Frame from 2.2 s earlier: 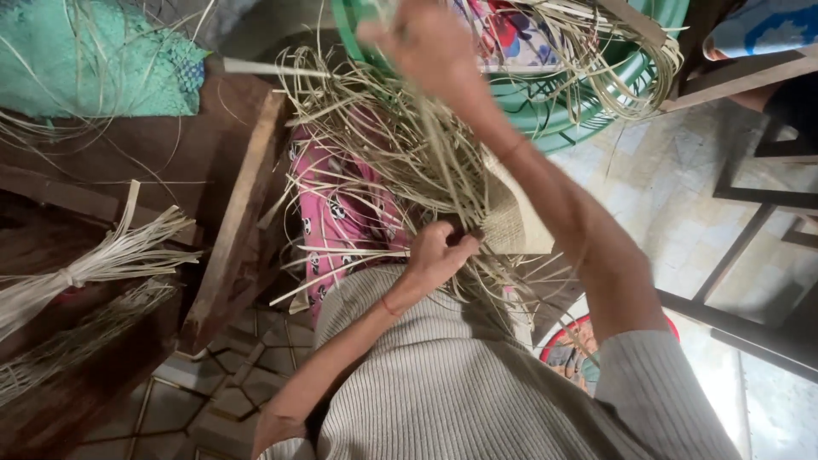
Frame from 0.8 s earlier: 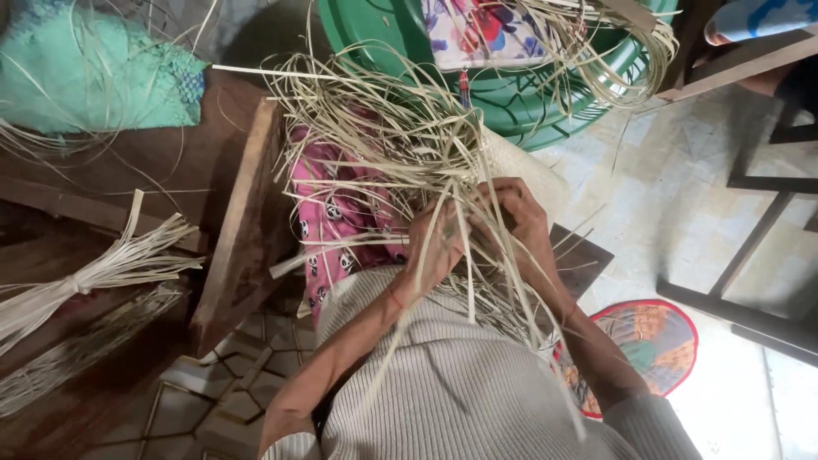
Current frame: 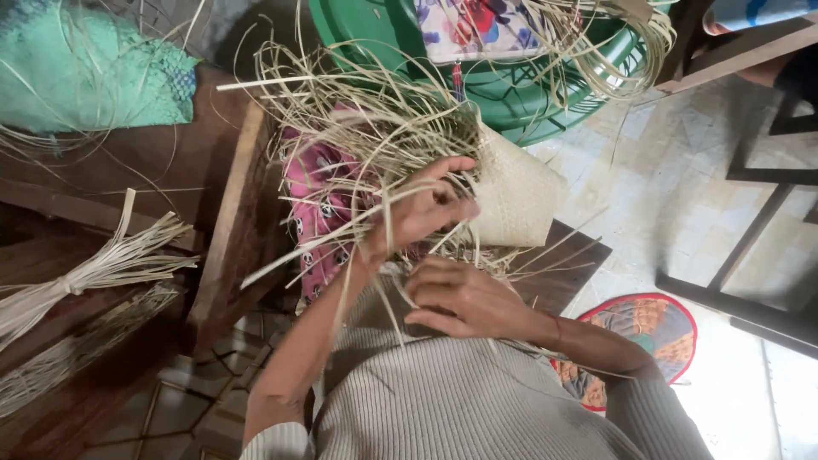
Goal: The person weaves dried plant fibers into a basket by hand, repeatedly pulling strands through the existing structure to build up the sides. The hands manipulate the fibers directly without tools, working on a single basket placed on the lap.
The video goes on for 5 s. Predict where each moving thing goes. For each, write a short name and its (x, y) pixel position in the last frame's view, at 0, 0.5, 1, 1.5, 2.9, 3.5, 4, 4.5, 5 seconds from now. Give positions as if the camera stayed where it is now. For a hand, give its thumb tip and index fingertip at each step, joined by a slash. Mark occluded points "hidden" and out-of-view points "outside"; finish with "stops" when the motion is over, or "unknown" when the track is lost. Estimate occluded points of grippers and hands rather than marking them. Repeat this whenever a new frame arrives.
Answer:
partly woven straw basket with loose strands: (496, 187) (500, 182) (498, 183) (501, 180) (509, 185) (511, 185) (515, 185) stops
left hand: (484, 211)/(483, 156) (451, 214)/(448, 219) (436, 216)/(434, 211) (464, 235)/(468, 236) (477, 231)/(475, 231) (481, 230)/(483, 225) (490, 235)/(485, 229) (479, 219)/(487, 219) (485, 216)/(492, 216)
right hand: (404, 321)/(422, 314) (416, 322)/(424, 320) (563, 291)/(554, 311) (480, 230)/(477, 213) (496, 257)/(497, 243) (495, 252)/(495, 246) (527, 237)/(512, 232) (508, 232)/(507, 218) (505, 240)/(507, 254)

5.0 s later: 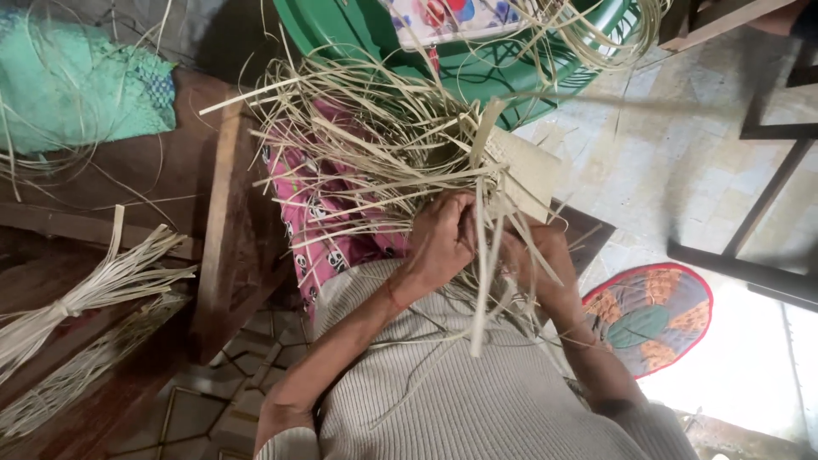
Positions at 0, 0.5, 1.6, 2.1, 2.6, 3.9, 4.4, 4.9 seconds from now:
left hand: (471, 211)/(478, 210) (458, 204)/(460, 205) (468, 209)/(473, 205) (489, 217)/(491, 209) (479, 211)/(471, 206) (481, 210)/(485, 212) (470, 196)/(477, 184) (474, 206)/(469, 191)
right hand: (489, 238)/(494, 252) (508, 207)/(497, 204) (500, 232)/(493, 234) (656, 282)/(647, 281) (523, 239)/(518, 234) (532, 252)/(531, 236) (710, 365)/(683, 368) (608, 318)/(564, 301)

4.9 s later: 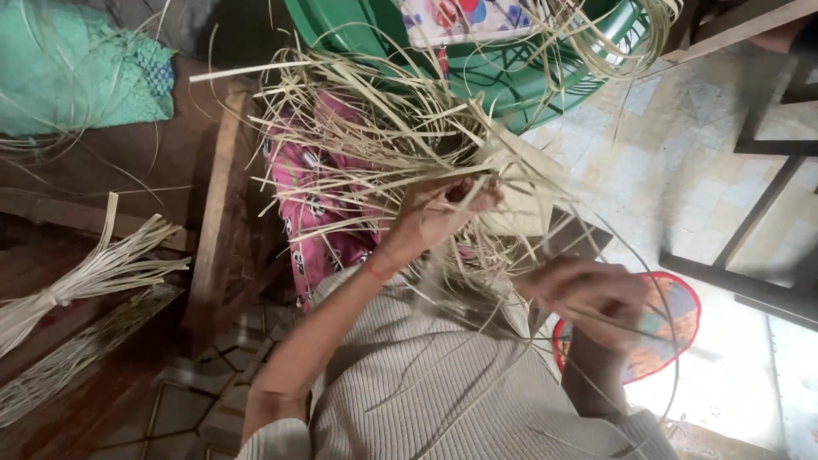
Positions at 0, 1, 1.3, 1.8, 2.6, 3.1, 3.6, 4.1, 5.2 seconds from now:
left hand: (476, 209)/(472, 194) (455, 228)/(466, 198) (452, 230)/(466, 220) (449, 229)/(467, 201) (462, 213)/(468, 205) (473, 215)/(482, 217) (480, 238)/(485, 221) (484, 213)/(490, 212) (485, 227)/(489, 221)
right hand: (609, 326)/(565, 307) (493, 236)/(492, 227) (482, 228)/(475, 225) (497, 238)/(486, 231) (505, 248)/(497, 238) (497, 247)/(501, 254) (511, 241)/(501, 210) (491, 234)/(493, 221) (497, 237)/(518, 255)

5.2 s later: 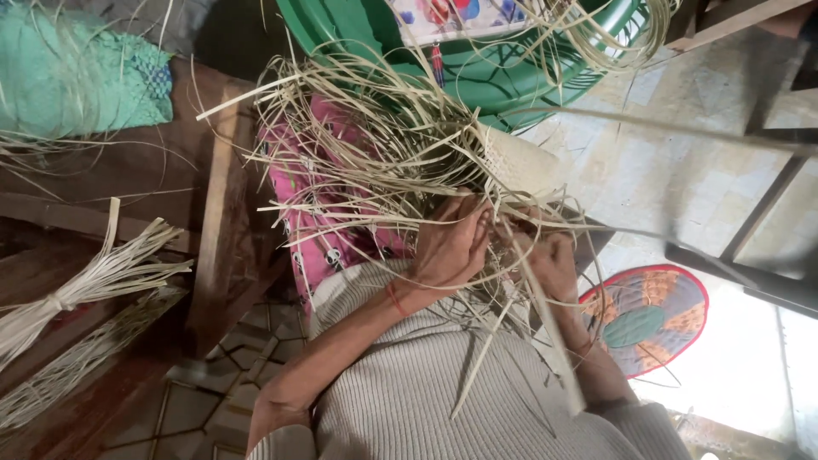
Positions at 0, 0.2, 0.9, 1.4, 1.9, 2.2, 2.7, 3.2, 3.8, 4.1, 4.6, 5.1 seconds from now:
left hand: (483, 225)/(487, 220) (485, 228)/(481, 232) (473, 221)/(480, 212) (476, 214)/(483, 202) (482, 201)/(488, 196) (472, 198)/(472, 185) (462, 198)/(463, 199) (477, 187)/(471, 200) (479, 205)/(477, 213) (476, 212)/(473, 208) (470, 212)/(470, 207) (471, 218)/(474, 208)
right hand: (494, 236)/(516, 254) (494, 243)/(511, 232) (493, 238)/(505, 219) (585, 275)/(538, 250) (561, 195)/(533, 192) (503, 213)/(506, 193) (490, 216)/(498, 183) (609, 290)/(584, 255) (519, 256)/(517, 212) (514, 261)/(515, 228) (536, 258)/(530, 222) (525, 261)/(518, 235)

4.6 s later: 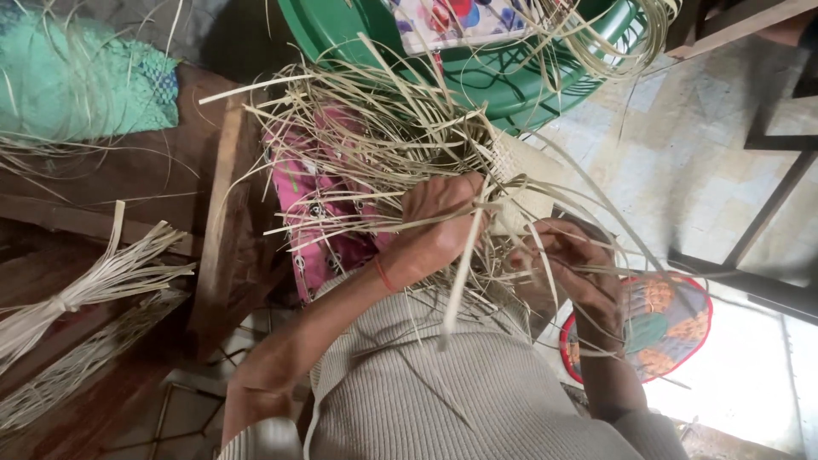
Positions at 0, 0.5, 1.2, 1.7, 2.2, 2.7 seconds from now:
left hand: (470, 216)/(470, 212) (472, 223)/(474, 213) (473, 222)/(467, 222) (459, 212)/(470, 214) (398, 217)/(423, 193) (468, 228)/(486, 215)
right hand: (535, 262)/(530, 227) (525, 265)/(518, 240) (509, 258)/(510, 233) (513, 284)/(515, 227) (531, 239)/(524, 226) (508, 221)/(503, 208)

